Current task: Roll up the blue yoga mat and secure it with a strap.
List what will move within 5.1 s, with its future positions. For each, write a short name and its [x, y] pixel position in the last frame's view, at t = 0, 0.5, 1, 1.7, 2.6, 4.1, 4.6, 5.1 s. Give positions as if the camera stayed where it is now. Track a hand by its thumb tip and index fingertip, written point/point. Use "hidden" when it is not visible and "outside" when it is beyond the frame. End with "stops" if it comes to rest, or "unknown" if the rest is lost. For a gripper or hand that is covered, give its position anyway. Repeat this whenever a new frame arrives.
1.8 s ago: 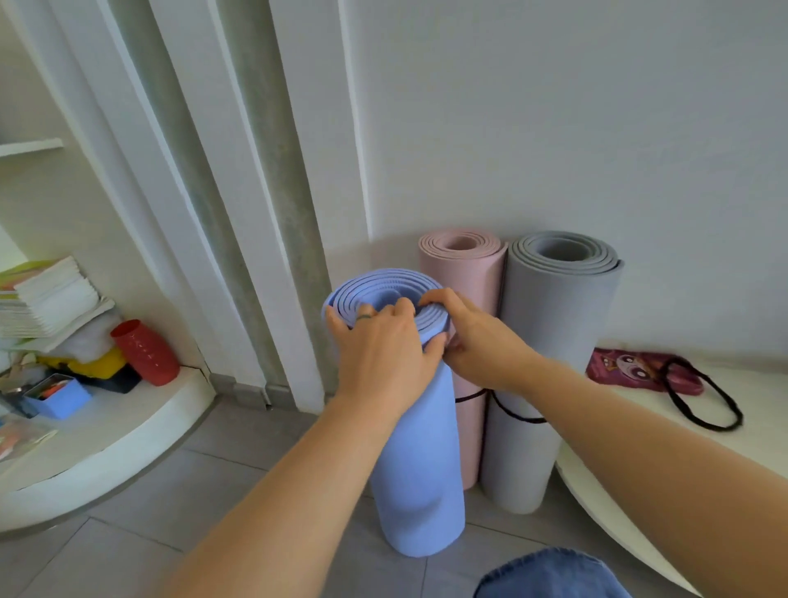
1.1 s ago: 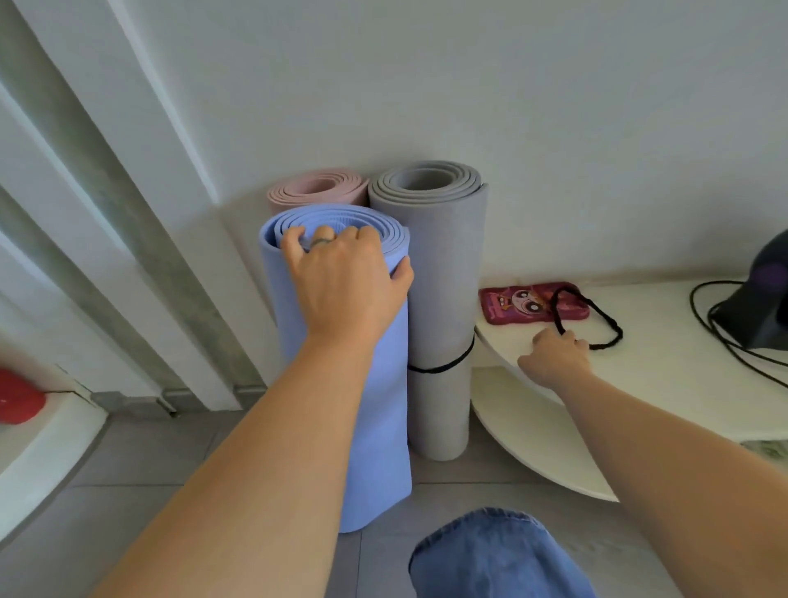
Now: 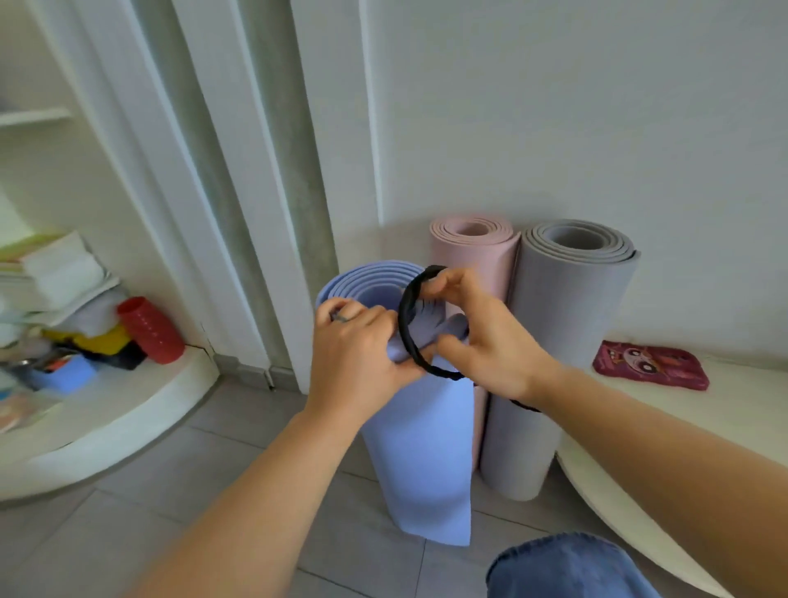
blue rolled yoga mat: [412, 413] [370, 406] [356, 411] [366, 429] [369, 433] [366, 447] [361, 443] [372, 424]
black elastic strap loop: [412, 333] [373, 313] [364, 337] [343, 391] [365, 407] [363, 420] [351, 419] [370, 456]
left hand: [432, 335]/[385, 350] [375, 304]/[340, 320] [368, 294]/[347, 256] [259, 354]/[280, 312] [321, 357]/[366, 291] [301, 391]/[342, 349] [292, 407]/[304, 365] [327, 452]/[320, 398]
right hand: [437, 337]/[422, 297] [380, 333]/[354, 301] [365, 344]/[350, 315] [395, 383]/[384, 350] [397, 386]/[407, 298] [402, 399]/[385, 276] [383, 402]/[390, 310] [413, 441]/[416, 421]

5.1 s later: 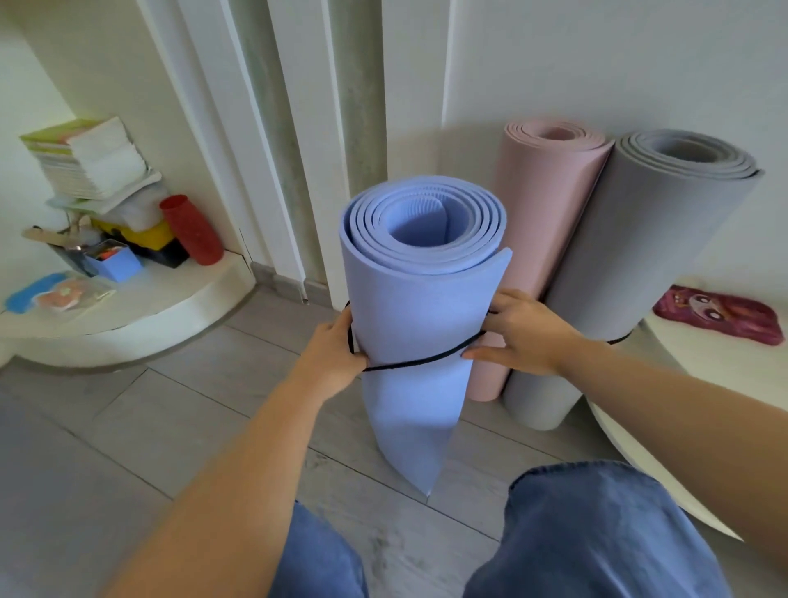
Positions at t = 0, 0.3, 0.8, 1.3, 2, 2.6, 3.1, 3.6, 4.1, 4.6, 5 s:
blue rolled yoga mat: [419, 333] [420, 323] [410, 302] [403, 299] [402, 299] [392, 294] [386, 286] [403, 286] [416, 287] [439, 311] [398, 280]
black elastic strap loop: [416, 361] [412, 382] [406, 373] [395, 364] [398, 349] [391, 359] [391, 362] [394, 360] [403, 363] [418, 367] [418, 367]
left hand: [371, 354]/[366, 303] [371, 374]/[368, 326] [371, 360]/[378, 335] [372, 209]/[366, 171] [432, 211]/[411, 169] [421, 203]/[378, 205] [394, 194]/[353, 206] [425, 195]/[381, 204] [440, 194]/[396, 198] [494, 194]/[458, 173] [378, 162]/[392, 177]
right hand: [462, 352]/[463, 336] [450, 370]/[445, 360] [432, 361]/[428, 350] [419, 363]/[422, 347] [436, 298]/[430, 278] [429, 327]/[424, 345] [441, 348]/[447, 358] [413, 352]/[410, 354] [386, 374]/[402, 387] [421, 278]/[472, 224] [398, 258]/[414, 202]

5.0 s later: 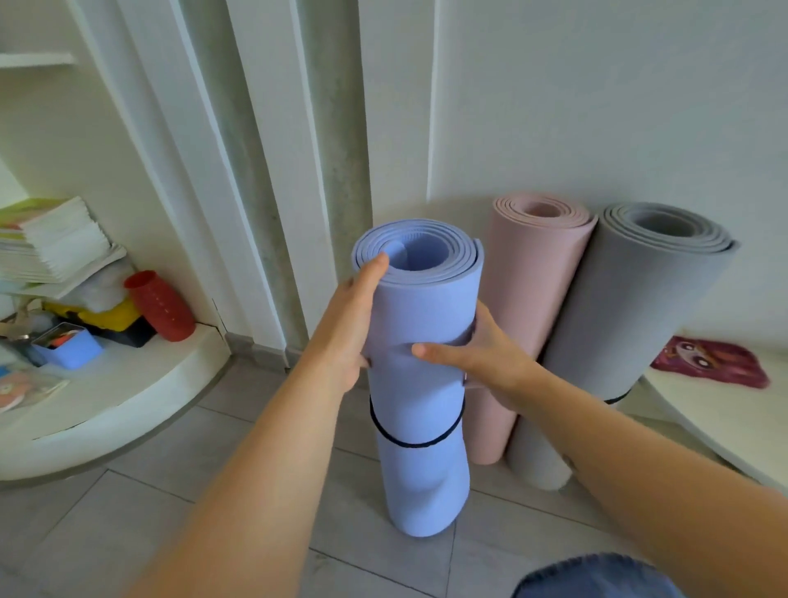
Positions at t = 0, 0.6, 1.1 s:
blue rolled yoga mat: [419, 376] [428, 312] [439, 299]
left hand: [389, 258]/[401, 269] [410, 220]/[405, 229] [429, 204]/[420, 218]
right hand: [416, 353]/[427, 294] [440, 291]/[442, 239] [446, 241]/[446, 208]

